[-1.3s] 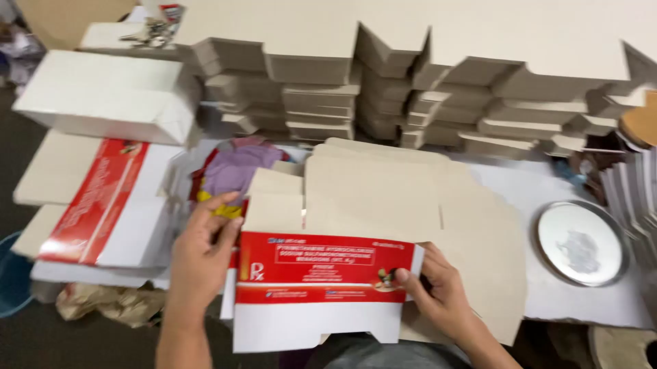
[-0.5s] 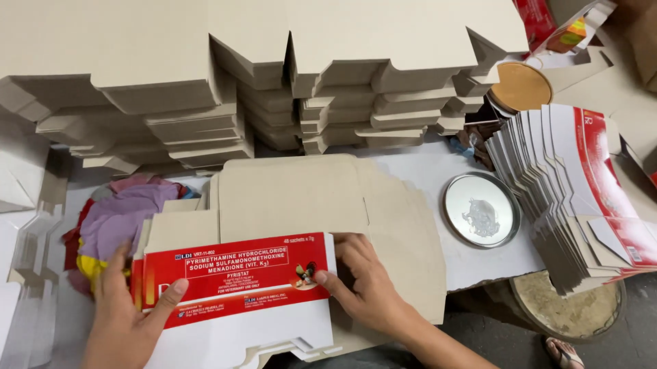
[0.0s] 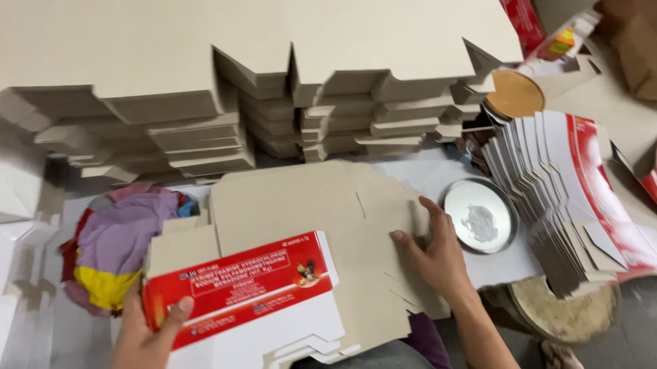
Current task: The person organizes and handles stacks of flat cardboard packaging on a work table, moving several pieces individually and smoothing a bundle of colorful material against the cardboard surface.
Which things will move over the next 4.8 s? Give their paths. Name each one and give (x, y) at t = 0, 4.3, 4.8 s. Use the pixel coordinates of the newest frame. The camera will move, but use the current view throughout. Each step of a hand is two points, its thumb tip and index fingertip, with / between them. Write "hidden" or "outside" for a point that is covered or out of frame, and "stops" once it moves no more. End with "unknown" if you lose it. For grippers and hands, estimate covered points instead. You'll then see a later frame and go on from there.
stack of flat cardboard carton blanks: (313, 256) (218, 310) (255, 302)
red and white printed carton blank: (287, 261) (318, 269) (328, 262)
left hand: (189, 296)/(161, 266) (140, 316)/(141, 207) (131, 302)/(159, 223)

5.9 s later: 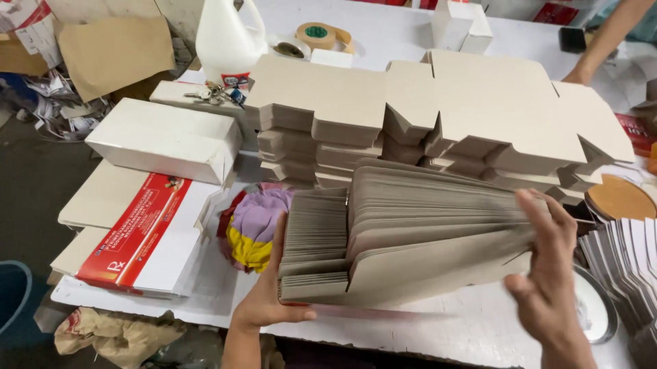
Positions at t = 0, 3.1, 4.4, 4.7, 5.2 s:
stack of flat cardboard carton blanks: (406, 236) (399, 105) (434, 109) stops
red and white printed carton blank: (406, 279) (431, 43) (455, 74) stops
left hand: (316, 318)/(281, 215) outside/(272, 14) (293, 43)/(276, 11) (293, 122)/(280, 98) (280, 213)/(283, 206)
right hand: (502, 276)/(524, 200) (573, 66)/(572, 67) (567, 204)/(571, 214) (479, 259)/(480, 273) (433, 276)/(444, 280)

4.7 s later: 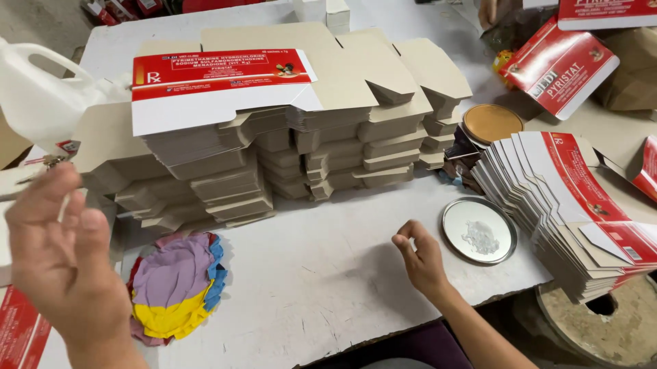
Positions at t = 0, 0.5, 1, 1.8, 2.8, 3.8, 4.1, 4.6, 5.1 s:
left hand: (96, 207)/(69, 185) (154, 295)/(159, 283) (190, 313)/(195, 299) (308, 307)/(311, 303) (310, 309)/(312, 305) (306, 316)/(307, 310) (306, 313)/(306, 307) (297, 314)/(297, 308) (301, 310)/(300, 305)
right hand: (397, 233)/(404, 244) (365, 265)/(376, 265) (364, 268)/(370, 268) (364, 266)/(369, 266) (366, 267)/(371, 266) (366, 265)/(366, 263) (367, 273)/(366, 270) (367, 298)/(370, 294) (363, 291)/(366, 287)

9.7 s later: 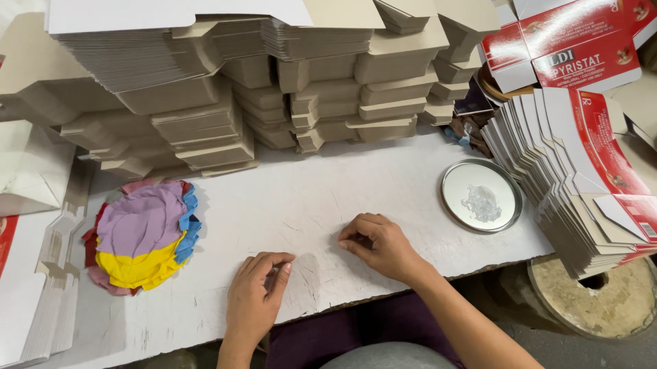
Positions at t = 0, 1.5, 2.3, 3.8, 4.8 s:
red and white printed carton blank: (257, 7) (262, 9) (301, 255) (308, 244) (321, 236)
left hand: (290, 265)/(291, 261) (286, 265)/(287, 261) (191, 266)/(182, 244) (262, 248)/(232, 232) (322, 230)/(307, 216)
right hand: (340, 246)/(344, 242) (284, 32)/outside (323, 330)/(309, 282) (324, 279)/(330, 219) (468, 225)/(488, 195)

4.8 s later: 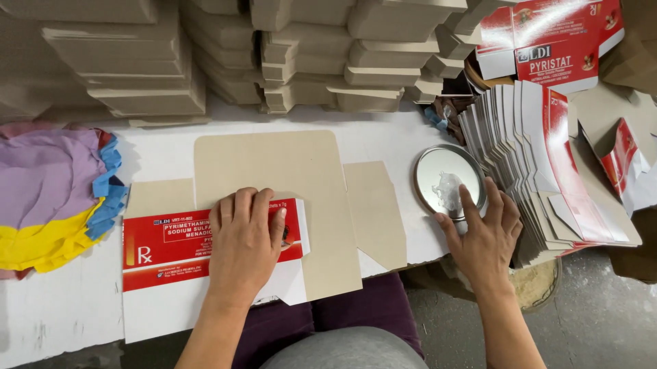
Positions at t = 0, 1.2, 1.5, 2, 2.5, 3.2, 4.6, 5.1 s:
red and white printed carton blank: (282, 220) (265, 225) (266, 225) (266, 227) (266, 228) (264, 229) (264, 228) (261, 222)
left hand: (284, 214)/(267, 195) (281, 215)/(269, 198) (281, 214)/(268, 198) (281, 214)/(268, 199) (279, 215)/(267, 200) (273, 215)/(264, 200) (270, 217)/(262, 200) (273, 210)/(264, 198)
right hand: (437, 220)/(462, 192) (312, 225)/(296, 206) (329, 268)/(303, 250) (326, 278)/(303, 259) (334, 273)/(315, 257) (351, 241)/(349, 219) (310, 243)/(318, 192) (275, 273)/(302, 186)

